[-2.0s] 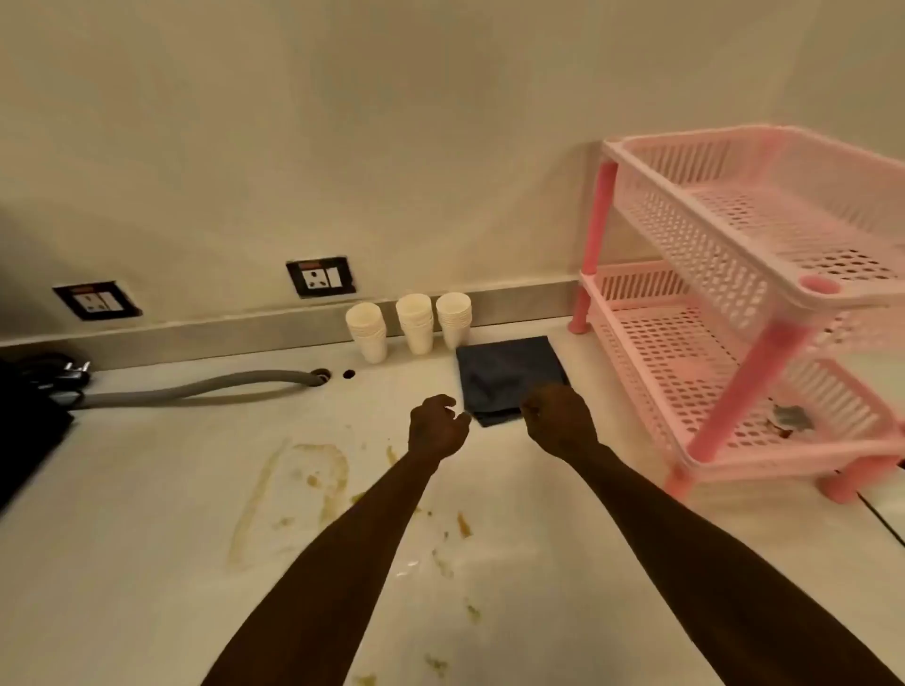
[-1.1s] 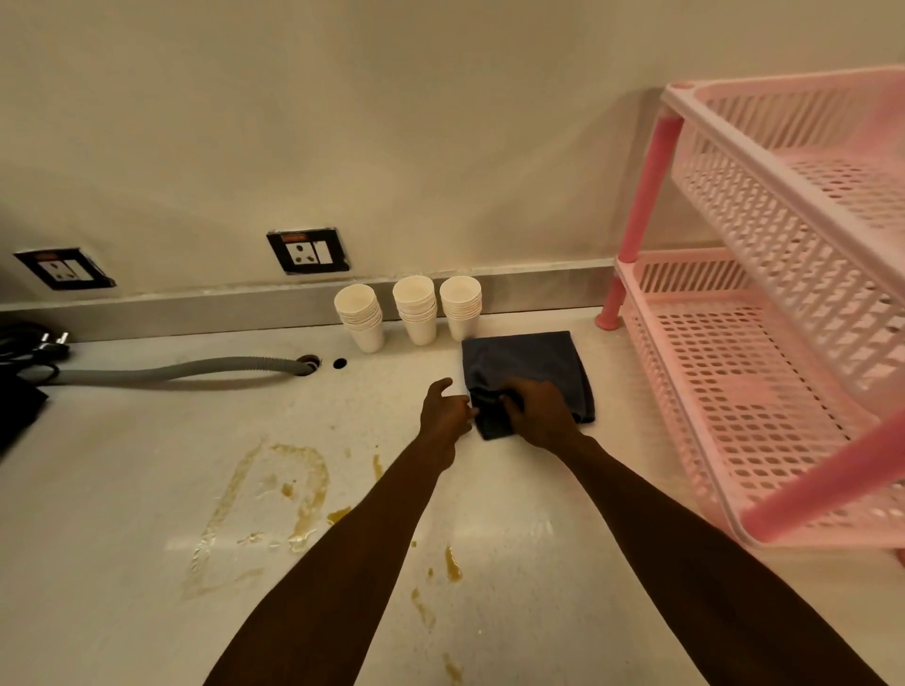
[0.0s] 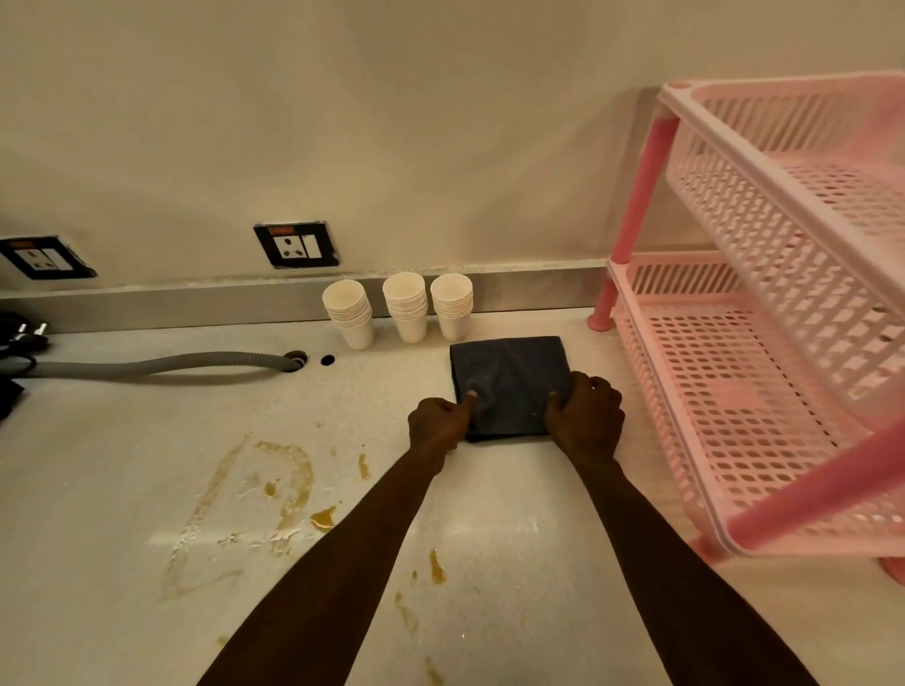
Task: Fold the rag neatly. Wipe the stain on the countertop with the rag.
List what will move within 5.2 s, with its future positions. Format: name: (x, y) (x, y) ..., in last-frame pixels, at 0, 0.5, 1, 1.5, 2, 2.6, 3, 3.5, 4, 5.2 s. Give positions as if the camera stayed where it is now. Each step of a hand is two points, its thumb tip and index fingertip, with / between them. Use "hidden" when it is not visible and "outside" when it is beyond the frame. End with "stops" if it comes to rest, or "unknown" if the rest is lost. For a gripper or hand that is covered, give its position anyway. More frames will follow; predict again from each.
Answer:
dark grey rag: (511, 386) (512, 395) (511, 402) (504, 432) (507, 430) (518, 570) outside (364, 617) outside outside
left hand: (471, 391)/(463, 416) (473, 401)/(439, 378) (483, 369)/(454, 364) (449, 393)/(426, 374) (330, 463)/(327, 435) (160, 684)/(122, 634) (156, 685)/(121, 636) (152, 685)/(118, 636) outside/(69, 644) (81, 680)/(48, 637)
right hand: (552, 396)/(575, 383) (544, 398)/(567, 389) (541, 377)/(563, 373) (543, 407)/(562, 382) (450, 423)/(505, 390) (462, 584)/(495, 505) outside/(359, 664) (300, 636)/(352, 543) outside/(226, 654) outside/(190, 642)

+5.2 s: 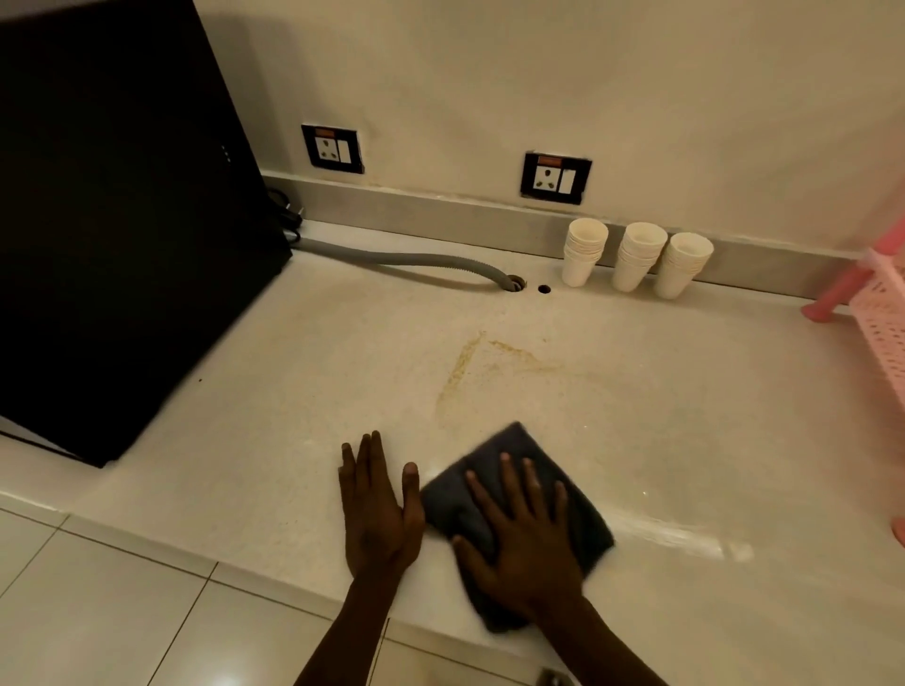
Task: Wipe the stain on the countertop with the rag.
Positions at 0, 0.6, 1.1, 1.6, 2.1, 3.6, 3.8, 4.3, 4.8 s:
dark grey rag: (518, 522) (468, 360) (660, 372) (435, 363) (503, 456) (475, 536) (550, 569) (784, 567) (710, 406)
left hand: (409, 468)/(371, 434) (402, 415)/(357, 392) (413, 419)/(368, 391) (396, 411)/(350, 386) (405, 423)/(367, 393) (405, 436)/(376, 408) (472, 516)/(451, 450) (524, 506)/(494, 437) (523, 488)/(472, 419)
right hand: (455, 534)/(474, 470) (433, 361)/(444, 328) (617, 358)/(645, 335) (404, 368)/(409, 334) (462, 458)/(481, 414) (432, 546)/(430, 490) (509, 571)/(511, 513) (728, 539)/(756, 497) (670, 393)/(689, 361)

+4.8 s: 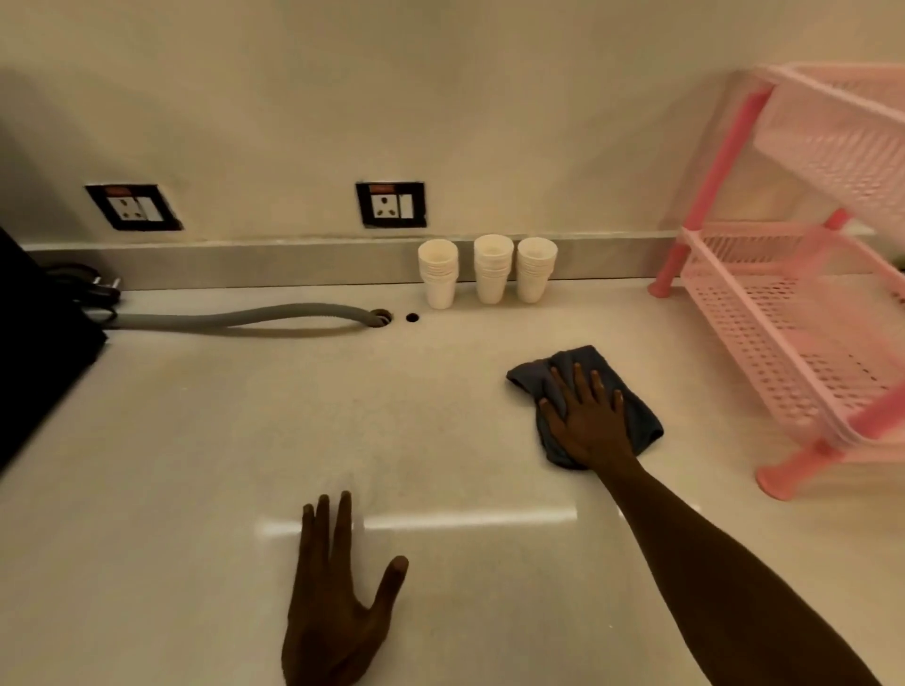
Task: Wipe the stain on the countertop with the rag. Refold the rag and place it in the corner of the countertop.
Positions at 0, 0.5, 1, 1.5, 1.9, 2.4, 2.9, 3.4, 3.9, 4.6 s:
dark grey rag: (584, 405) (396, 441) (399, 608) (552, 626) (596, 557) (394, 577) (404, 604) (468, 592) (611, 559) (613, 457)
left hand: (399, 561)/(335, 491) (352, 542)/(302, 496) (289, 559)/(262, 521) (321, 566)/(308, 523) (340, 563)/(304, 512) (333, 561)/(297, 511) (325, 557)/(298, 504) (425, 593)/(403, 540) (609, 521)/(575, 507) (613, 404)/(588, 389)
right hand: (546, 400)/(557, 363) (356, 458)/(357, 410) (342, 641)/(336, 566) (615, 576)/(545, 535) (552, 534)/(562, 501) (339, 581)/(344, 524) (455, 555)/(382, 561) (519, 549)/(472, 534) (630, 517)/(595, 499) (662, 443)/(627, 448)

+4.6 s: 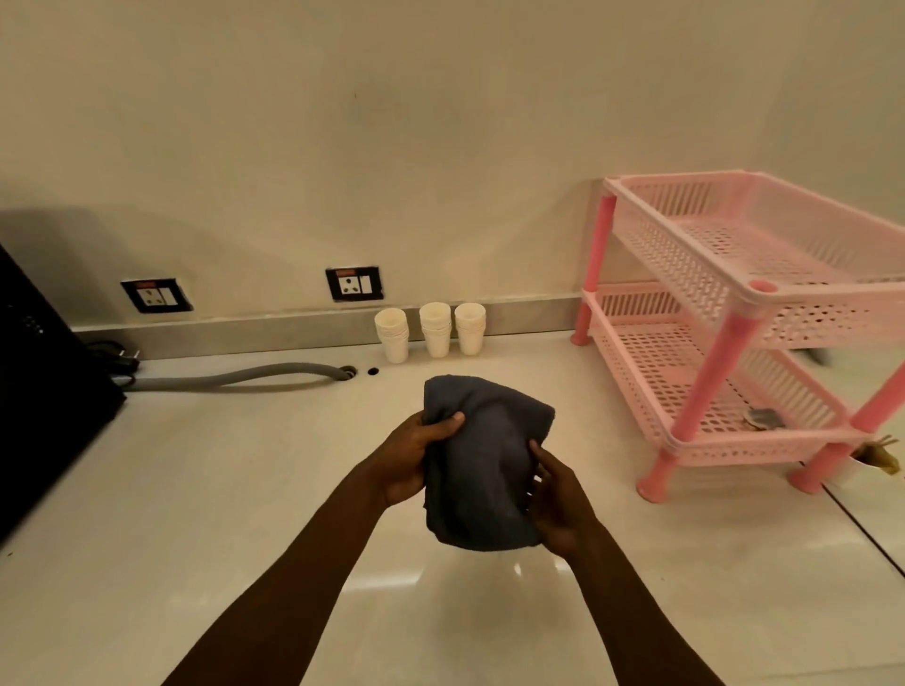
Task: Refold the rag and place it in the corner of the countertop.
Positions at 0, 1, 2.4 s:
dark grey rag: (484, 461) (530, 375) (528, 356)
left hand: (466, 418)/(463, 411) (497, 348)/(483, 343) (526, 366)/(518, 347)
right hand: (520, 450)/(508, 459) (569, 353)/(575, 348) (533, 366)/(537, 346)

